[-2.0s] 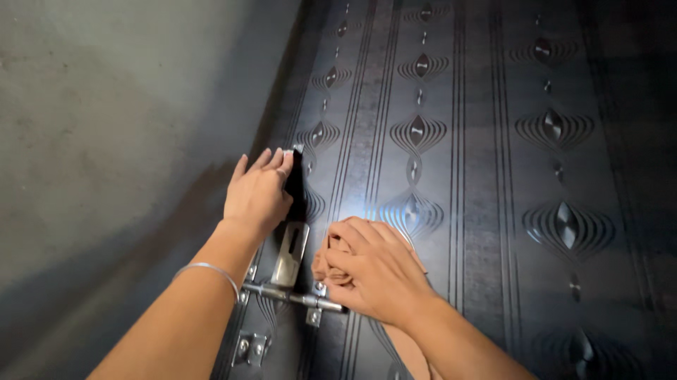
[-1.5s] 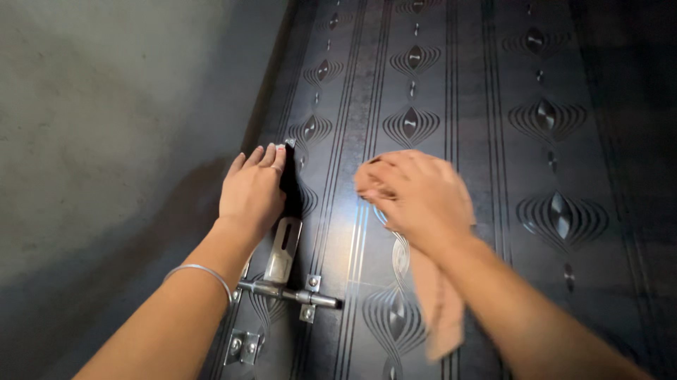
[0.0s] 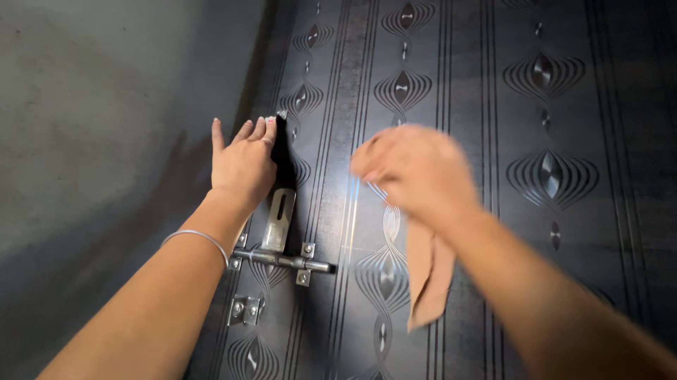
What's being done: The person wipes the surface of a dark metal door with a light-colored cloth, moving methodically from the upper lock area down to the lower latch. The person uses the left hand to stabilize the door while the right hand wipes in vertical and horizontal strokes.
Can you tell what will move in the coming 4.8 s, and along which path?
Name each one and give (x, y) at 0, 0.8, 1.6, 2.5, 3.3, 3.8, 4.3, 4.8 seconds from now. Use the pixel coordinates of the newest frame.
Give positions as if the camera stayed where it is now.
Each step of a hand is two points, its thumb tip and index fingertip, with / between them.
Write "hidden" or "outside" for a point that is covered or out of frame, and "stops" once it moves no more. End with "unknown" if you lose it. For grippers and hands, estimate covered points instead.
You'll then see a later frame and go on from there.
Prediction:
peach-colored cloth: (423, 237) (372, 239) (330, 301) (341, 289) (334, 321) (284, 338) (349, 326) (339, 330)
left hand: (263, 163)/(269, 119) (272, 155)/(276, 116) (245, 213)/(255, 178) (224, 270)/(233, 225) (223, 273)/(235, 227) (223, 271)/(237, 232) (212, 279)/(232, 232) (215, 271)/(232, 228)
right hand: (379, 186)/(373, 182) (318, 187)/(316, 175) (280, 279)/(274, 257) (283, 281)/(273, 245) (271, 274)/(268, 243) (245, 261)/(247, 246) (286, 285)/(286, 248) (307, 276)/(287, 230)

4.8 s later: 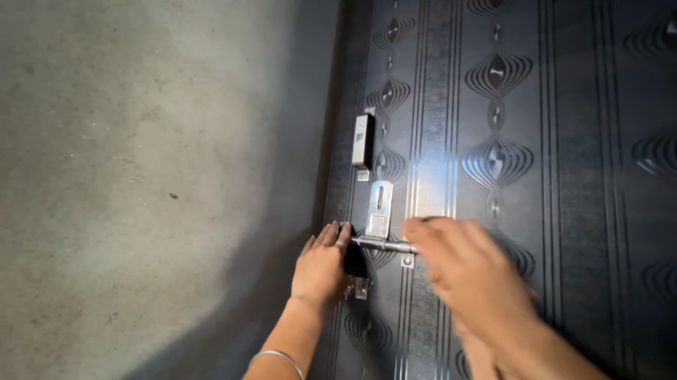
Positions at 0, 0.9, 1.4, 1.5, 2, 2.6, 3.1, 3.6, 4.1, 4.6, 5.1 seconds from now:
peach-colored cloth: (474, 327) (427, 295) (427, 282) (446, 291) (445, 288) (433, 328) (440, 304) (424, 299) (374, 269) (333, 281) (336, 294)
left hand: (336, 261)/(346, 223) (347, 274)/(346, 225) (338, 267)/(347, 226) (341, 271)/(348, 226) (345, 267)/(349, 225) (348, 275)/(347, 224) (381, 285)/(375, 244) (388, 242)/(385, 207) (395, 251)/(396, 227) (333, 220)/(320, 209) (346, 219)/(319, 218)
right hand: (433, 274)/(412, 233) (381, 229)/(376, 228) (396, 210)/(386, 207) (400, 225)/(383, 214) (398, 221)/(386, 211) (401, 268)/(382, 246) (420, 225)/(413, 220) (420, 234)/(416, 232) (417, 262)/(415, 249) (414, 259)/(411, 244) (413, 262)/(408, 246)

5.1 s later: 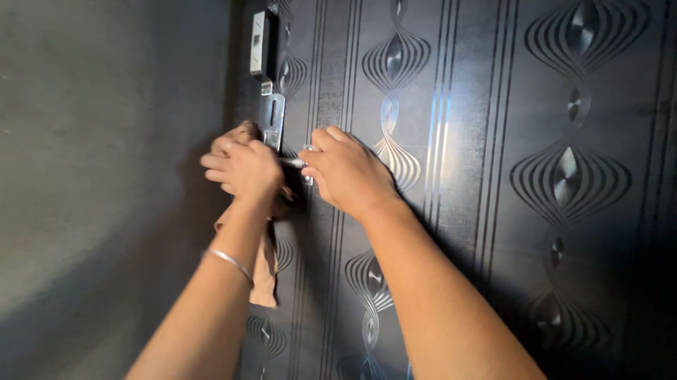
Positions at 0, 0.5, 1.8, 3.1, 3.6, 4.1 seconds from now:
peach-colored cloth: (254, 216) (243, 202) (290, 223) (322, 205) (440, 183) (413, 252)
left hand: (254, 139)/(227, 141) (273, 148)/(243, 145) (293, 126)/(265, 127) (313, 75)/(367, 91) (294, 162)/(292, 150) (289, 181)/(287, 166)
right hand: (305, 174)/(301, 159) (307, 172)/(302, 159) (325, 164)/(315, 159) (340, 133)/(338, 82) (406, 108)/(386, 76) (344, 189)/(315, 180)

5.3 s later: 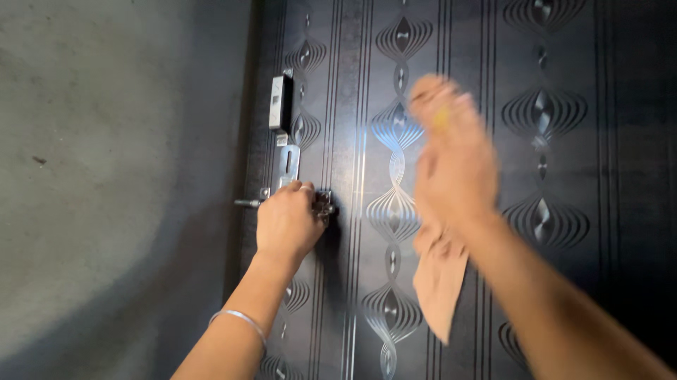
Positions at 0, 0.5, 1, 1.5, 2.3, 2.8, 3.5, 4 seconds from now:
peach-colored cloth: (440, 220) (451, 202) (471, 165) (452, 184) (461, 183) (659, 49) (602, 185) outside
left hand: (312, 211)/(310, 201) (318, 216)/(311, 194) (318, 205)/(316, 184) (314, 197)/(316, 191) (310, 195)/(315, 178) (321, 189)/(318, 182) (327, 196)/(324, 197) (333, 200)/(330, 189)
right hand: (431, 154)/(439, 105) (431, 128)/(390, 116) (468, 94)/(449, 65) (395, 159)/(367, 125) (413, 143)/(405, 113) outside (562, 123)/(532, 102) outside

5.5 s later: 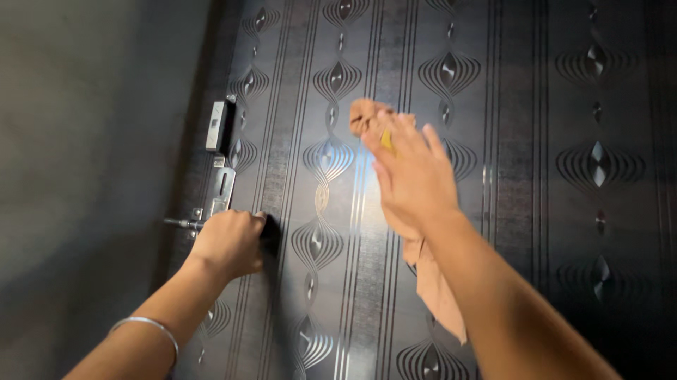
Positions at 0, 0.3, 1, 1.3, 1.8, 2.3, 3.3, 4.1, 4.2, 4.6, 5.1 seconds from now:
peach-colored cloth: (410, 227) (470, 191) (535, 173) (582, 155) (595, 170) (566, 140) (638, 130) (663, 172) outside outside (605, 177)
left hand: (249, 252)/(250, 227) (249, 246)/(251, 228) (416, 161)/(404, 122) (440, 147)/(420, 143) (431, 152)/(419, 130) (429, 151)/(425, 100) (438, 137)/(424, 98) (450, 134)/(424, 102) (450, 133)/(425, 99) (447, 129)/(428, 97) (440, 133)/(429, 99)
right hand: (376, 164)/(367, 134) (454, 117)/(450, 87) (509, 99)/(504, 65) (571, 69)/(568, 38) (591, 88)/(608, 51) (542, 62)/(539, 30) (618, 41)/outside (643, 101)/(641, 56) (654, 88)/(642, 43) outside (591, 146)/(581, 102)

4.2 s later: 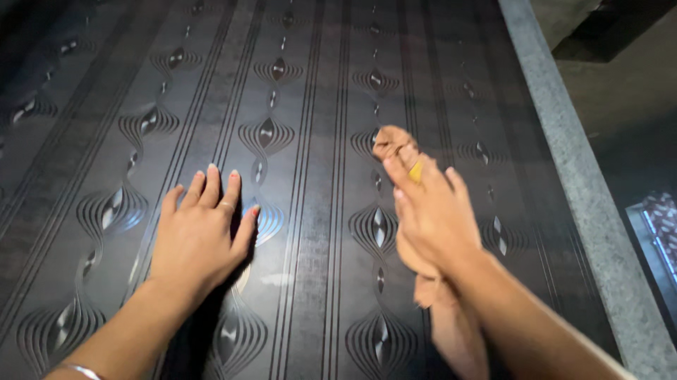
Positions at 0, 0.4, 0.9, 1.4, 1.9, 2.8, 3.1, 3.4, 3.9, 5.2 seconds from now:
peach-colored cloth: (425, 264) (515, 263) (372, 268) (472, 247) (491, 302) (493, 284) (435, 238) (328, 201) (232, 248) (283, 234)
left hand: (252, 212)/(230, 173) (248, 208)/(232, 171) (240, 212)/(232, 174) (232, 216)/(230, 182) (236, 220)/(227, 179) (229, 219)/(223, 176) (237, 212)/(212, 170) (234, 206)/(205, 158) (130, 173)/(90, 126) (76, 162)/(55, 147)
right hand: (401, 197)/(393, 162) (515, 206)/(523, 172) (364, 239)/(356, 200) (471, 195)/(491, 179) (499, 243)/(521, 211) (483, 219)/(491, 184) (435, 162)/(461, 138) (318, 133)/(350, 85) (202, 199)/(185, 160) (270, 164)/(259, 133)

